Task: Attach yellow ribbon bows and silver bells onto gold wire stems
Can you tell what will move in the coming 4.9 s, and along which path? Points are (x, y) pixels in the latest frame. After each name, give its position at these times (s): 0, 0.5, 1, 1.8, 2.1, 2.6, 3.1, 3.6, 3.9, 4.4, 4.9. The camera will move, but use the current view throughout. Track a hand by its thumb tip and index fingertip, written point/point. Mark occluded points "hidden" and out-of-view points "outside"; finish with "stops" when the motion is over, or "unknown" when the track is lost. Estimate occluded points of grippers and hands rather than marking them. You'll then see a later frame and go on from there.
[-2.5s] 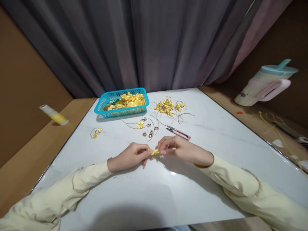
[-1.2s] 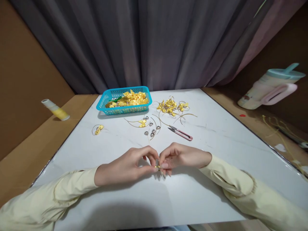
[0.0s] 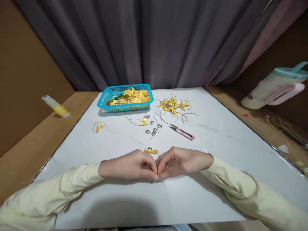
yellow ribbon bow with silver bell: (151, 151) (151, 151) (151, 151) (151, 151) (151, 151) (151, 148) (153, 150) (154, 156) (155, 158) (155, 151) (155, 154)
thin gold wire stem: (158, 176) (158, 175) (157, 174) (158, 169) (156, 165) (152, 159) (154, 161) (158, 160) (156, 164) (153, 159) hidden
left hand: (159, 180)/(157, 181) (157, 177)/(156, 180) (157, 177)/(157, 179) (155, 172)/(153, 174) (153, 173)/(152, 175) (150, 150)/(148, 147) (152, 150)/(150, 154) (155, 155)/(155, 160) (155, 155)/(154, 160) (153, 145)/(147, 161) (156, 150)/(151, 162)
right hand: (162, 180)/(157, 180) (161, 177)/(156, 179) (161, 174)/(156, 178) (159, 171)/(153, 174) (157, 172)/(153, 175) (159, 160)/(159, 166) (162, 162)/(160, 165) (160, 158)/(158, 160) (160, 159)/(158, 162) (160, 152)/(160, 155) (159, 153)/(158, 157)

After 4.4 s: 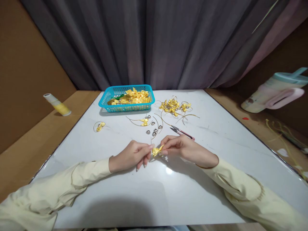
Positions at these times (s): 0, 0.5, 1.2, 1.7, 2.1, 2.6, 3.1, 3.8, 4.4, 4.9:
yellow ribbon bow with silver bell: (157, 151) (157, 154) (156, 154) (158, 152) (159, 153) (157, 158) (158, 156) (158, 160) stops
thin gold wire stem: (154, 160) hidden hidden (156, 163) (156, 164) (157, 165) (157, 165) (157, 169) (157, 169) (157, 171)
left hand: (154, 145)/(148, 161) (157, 151)/(151, 162) (159, 157)/(154, 162) (158, 155)/(154, 162) (158, 157)/(155, 164) (157, 154)/(154, 164) (159, 158)/(155, 164) (158, 161)/(154, 166) (159, 163)/(154, 168) (159, 165)/(155, 170)
right hand: (161, 152)/(161, 156) (160, 154)/(158, 158) (160, 155)/(160, 160) (163, 154)/(162, 158) (161, 156)/(162, 160) (161, 156)/(162, 162) (163, 157)/(162, 161) (163, 159)/(163, 161) (162, 161)/(163, 165) (164, 163)/(163, 166)

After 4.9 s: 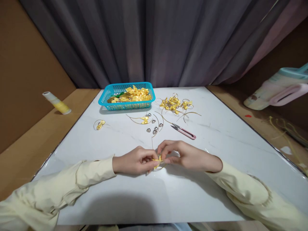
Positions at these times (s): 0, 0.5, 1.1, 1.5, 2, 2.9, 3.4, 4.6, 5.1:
right hand: (165, 161)/(164, 165) (166, 162)/(164, 166) (163, 160)/(163, 164) (163, 161)/(163, 165) (163, 159)/(163, 164) (162, 157)/(162, 162) (162, 156)/(163, 161) (157, 143)/(151, 146) (157, 155)/(154, 146)

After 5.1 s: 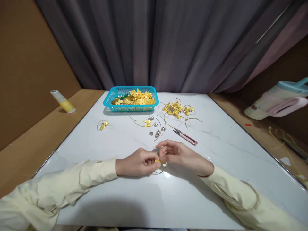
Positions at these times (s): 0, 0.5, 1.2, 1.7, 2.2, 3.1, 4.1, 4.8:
yellow ribbon bow with silver bell: (160, 162) (160, 159) (159, 159) (158, 154) (156, 153) (154, 138) (155, 141) (145, 126)
thin gold wire stem: (158, 173) (159, 170) (158, 169) (158, 163) (156, 164) (157, 151) (155, 154) (156, 128)
left hand: (159, 164)/(155, 170) (158, 163)/(155, 168) (158, 162)/(155, 167) (157, 158)/(154, 164) (156, 155)/(154, 162) (150, 140)/(147, 147) (151, 143)/(148, 150) (146, 128)/(143, 137)
right hand: (161, 158)/(157, 149) (167, 155)/(159, 145) (162, 155)/(165, 157) (165, 143)/(171, 148) (171, 139)/(172, 143) (166, 143)/(166, 149) (163, 147)/(160, 152) (158, 154)/(158, 158)

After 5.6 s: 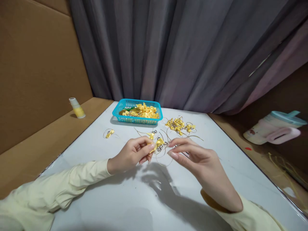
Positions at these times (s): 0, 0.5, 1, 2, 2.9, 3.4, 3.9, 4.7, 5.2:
yellow ribbon bow with silver bell: (158, 144) (161, 153) (159, 150) (160, 151) (160, 150) (161, 151) (160, 150) (162, 154) (162, 155)
thin gold wire stem: (167, 164) (164, 165) (164, 161) (163, 162) (163, 161) (163, 161) (163, 162) (162, 168) (162, 169)
left hand: (154, 145)/(151, 153) (158, 155)/(154, 161) (156, 149)/(152, 157) (157, 151)/(154, 158) (156, 150)/(152, 158) (157, 150)/(153, 157) (157, 150)/(152, 157) (158, 155)/(153, 161) (159, 156)/(153, 162)
right hand: (171, 153)/(171, 157) (167, 155)/(165, 156) (171, 155)/(169, 161) (170, 163)/(165, 168) (169, 162)/(167, 167) (169, 160)/(167, 167) (169, 160)/(166, 166) (169, 161)/(167, 165) (172, 159)/(166, 163)

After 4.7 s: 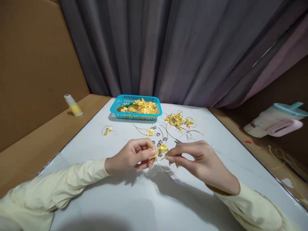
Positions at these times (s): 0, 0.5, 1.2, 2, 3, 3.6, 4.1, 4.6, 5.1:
yellow ribbon bow with silver bell: (161, 150) (161, 151) (161, 158) (162, 159) (160, 159) (161, 169) stops
thin gold wire stem: (161, 164) (161, 165) (165, 169) (166, 172) (166, 176) (167, 180) stops
left hand: (156, 151)/(152, 158) (157, 152)/(151, 158) (159, 158)/(152, 163) (159, 160)/(153, 165) (159, 158)/(155, 163) (162, 168)/(155, 172) (161, 169)/(155, 172) (159, 167)/(155, 170) (159, 166)/(155, 170)
right hand: (168, 157)/(166, 161) (171, 155)/(165, 159) (176, 157)/(165, 165) (174, 160)/(171, 175) (165, 166)/(165, 171) (167, 175)/(167, 179) (168, 175)/(168, 180) (166, 174)/(166, 177) (165, 173)/(164, 176)

